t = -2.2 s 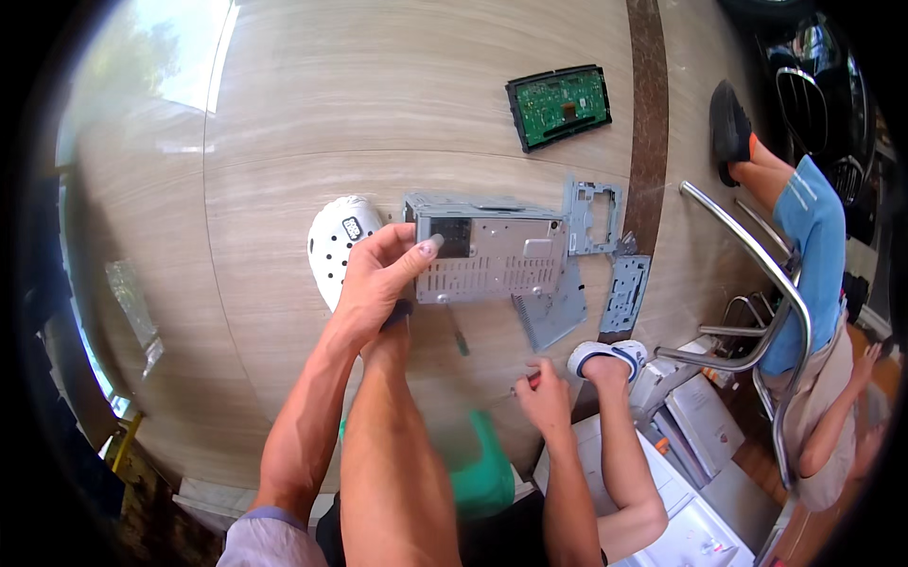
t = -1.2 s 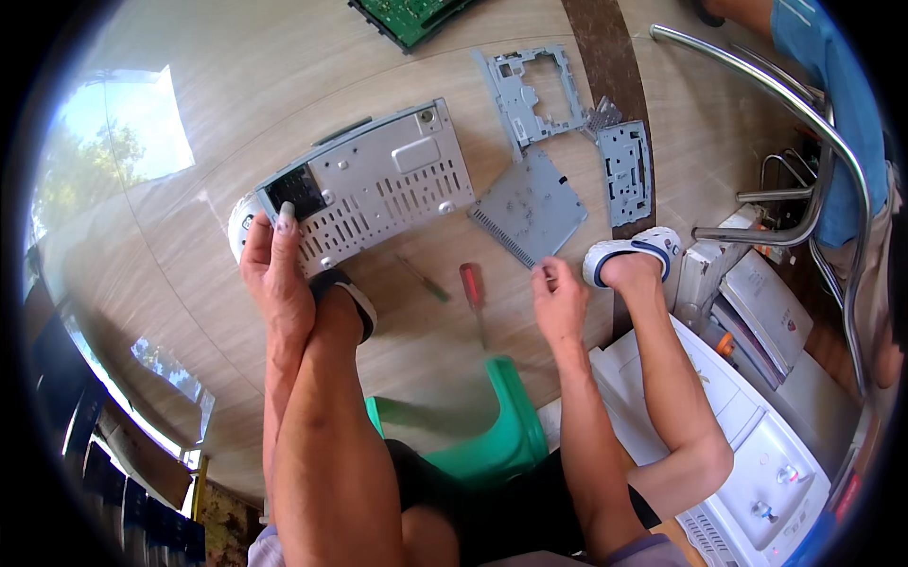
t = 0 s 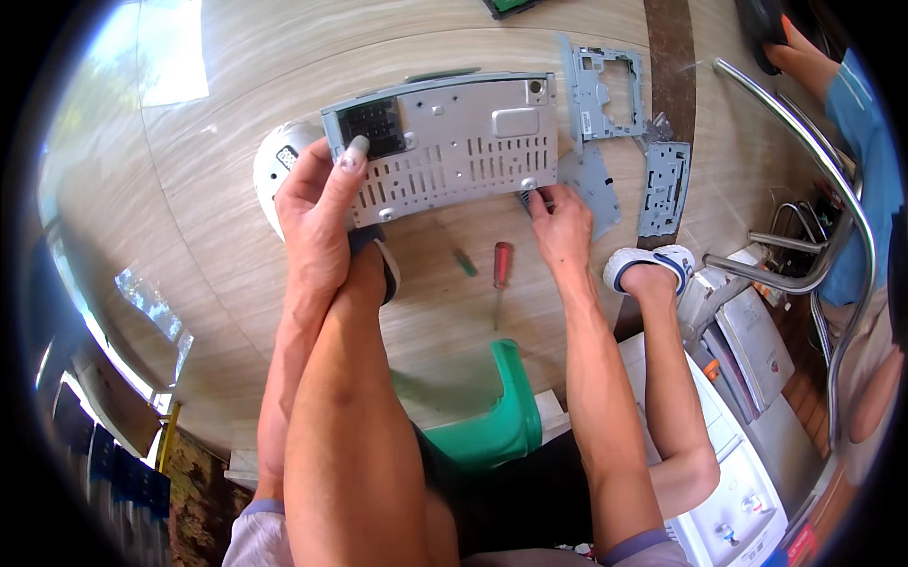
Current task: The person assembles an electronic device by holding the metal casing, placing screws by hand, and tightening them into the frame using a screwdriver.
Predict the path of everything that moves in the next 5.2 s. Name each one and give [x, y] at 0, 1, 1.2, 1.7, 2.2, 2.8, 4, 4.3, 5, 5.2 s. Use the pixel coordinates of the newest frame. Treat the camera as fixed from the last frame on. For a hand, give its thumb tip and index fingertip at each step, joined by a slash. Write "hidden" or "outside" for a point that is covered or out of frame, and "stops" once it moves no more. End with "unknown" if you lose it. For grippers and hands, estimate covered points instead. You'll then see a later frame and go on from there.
left hand: [357, 149]/[361, 134] [375, 155]/[376, 133] [375, 154]/[374, 133] [373, 158]/[371, 132] [375, 160]/[372, 133] [378, 159]/[376, 136] stops
right hand: [535, 191]/[538, 183] [544, 191]/[549, 188] [566, 188]/[568, 188] [608, 136]/[601, 134] [578, 106]/[576, 107] [575, 97]/[578, 106] [578, 107]/[579, 92] [576, 106]/[577, 91] [571, 101]/[577, 97] [571, 99]/[579, 97]

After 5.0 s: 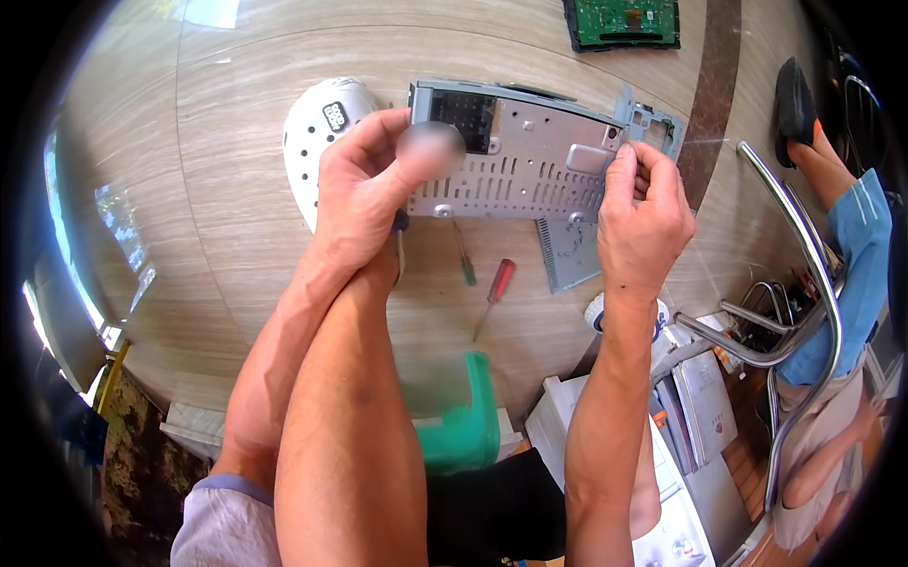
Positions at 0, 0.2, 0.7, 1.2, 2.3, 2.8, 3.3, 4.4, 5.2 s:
green-handled screwdriver: [465, 261] [465, 261] [465, 261] [465, 261] [713, 243] [696, 216] [692, 210] [688, 201] [700, 206]
right hand: [624, 151]/[630, 148] [625, 148]/[632, 149] [626, 143]/[627, 155] [479, 278]/[492, 264] [720, 259]/[735, 251] [702, 231]/[728, 210] [701, 229]/[723, 209] [695, 214]/[721, 194] [695, 187]/[717, 163]

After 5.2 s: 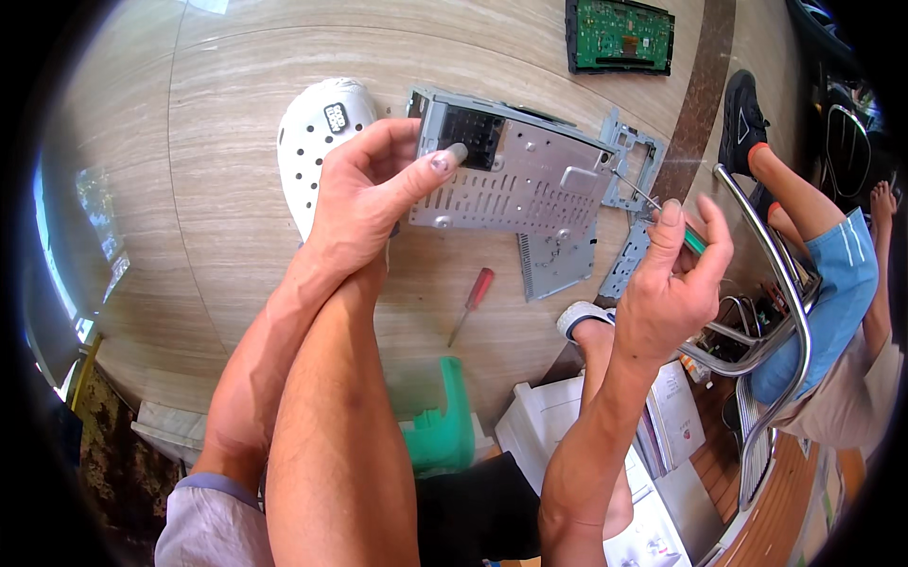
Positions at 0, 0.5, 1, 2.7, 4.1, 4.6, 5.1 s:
right hand: [678, 212]/[700, 190] [669, 203]/[692, 177] [672, 209]/[696, 176] [671, 198]/[706, 181] [669, 204]/[675, 204] [672, 199]/[678, 202] [668, 206]/[673, 192]

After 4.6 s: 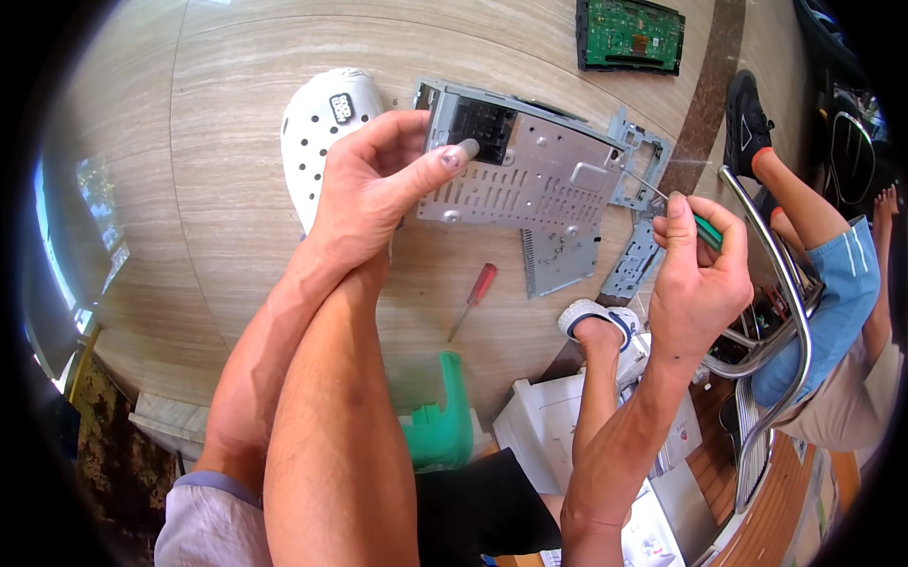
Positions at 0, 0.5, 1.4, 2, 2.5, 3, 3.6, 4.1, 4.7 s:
green-handled screwdriver: [695, 220] [683, 215] [693, 207] [687, 218] [687, 217] [698, 316] [560, 294] [569, 296] [572, 297]
left hand: [462, 150]/[457, 125] [458, 151]/[455, 124] [458, 152]/[454, 124] [456, 151]/[451, 123] [455, 150]/[450, 122] [442, 146]/[437, 120] [424, 140]/[425, 121] [426, 133]/[429, 124] [423, 139]/[422, 118]
right hand: [678, 199]/[684, 202] [674, 206]/[680, 192] [677, 185]/[694, 178] [672, 198]/[680, 197] [669, 197]/[678, 197] [693, 296]/[709, 283] [548, 279]/[553, 272] [560, 278]/[563, 276] [563, 280]/[567, 275]

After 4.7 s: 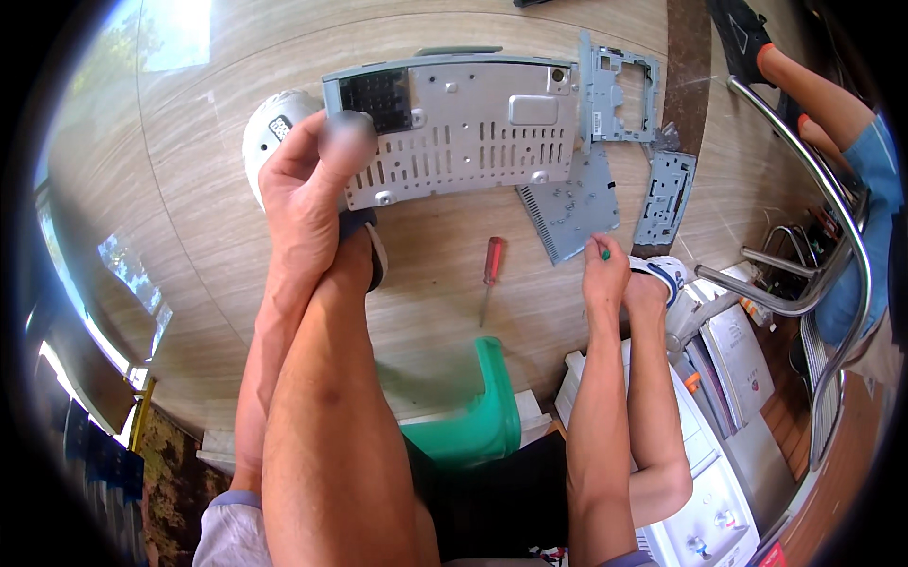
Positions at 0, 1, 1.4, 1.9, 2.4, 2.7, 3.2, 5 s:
silver metal stereo casing: [455, 128] [453, 127] [453, 128] [452, 127] [456, 127] [457, 128] [436, 120] [397, 110]
green-handled screwdriver: [604, 255] [593, 220] [602, 218] [614, 215] [620, 268] [621, 270] [605, 271] [594, 232]
left hand: [353, 133]/[355, 113] [356, 134]/[356, 111] [356, 134]/[356, 113] [357, 134]/[357, 115] [360, 132]/[361, 113] [359, 133]/[358, 112] [318, 124]/[328, 107] [277, 122]/[299, 113]
right hand: [590, 238]/[594, 232] [577, 205]/[582, 193] [572, 194]/[575, 186] [594, 199]/[593, 199] [628, 231]/[623, 225] [620, 228]/[622, 223] [583, 248]/[587, 247] [582, 213]/[583, 210]

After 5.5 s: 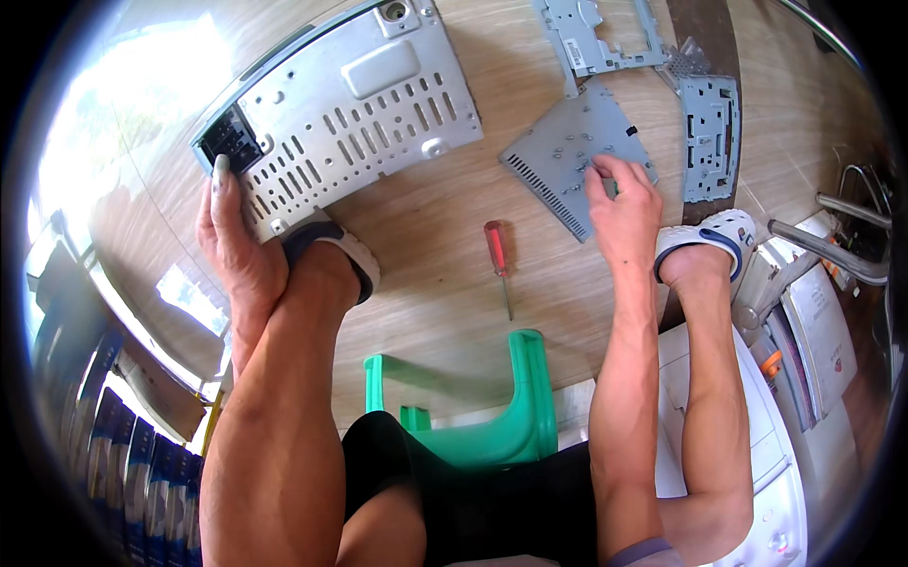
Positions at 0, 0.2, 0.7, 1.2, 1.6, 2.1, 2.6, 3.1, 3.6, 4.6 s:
left hand: [217, 169]/[243, 153] [220, 168]/[244, 152] [226, 170]/[249, 144] [222, 169]/[250, 148] [222, 167]/[249, 143] [227, 166]/[253, 143] [235, 165]/[261, 143] [240, 160]/[264, 146] [244, 157]/[266, 146] [258, 162]/[274, 141]
right hand: [594, 168]/[597, 155] [590, 165]/[595, 158] [609, 168]/[611, 168] [610, 175]/[614, 164] [589, 164]/[592, 155] [590, 158]/[595, 154] [614, 187]/[618, 185] [597, 187]/[602, 179] [593, 183]/[600, 182] [610, 176]/[612, 174]

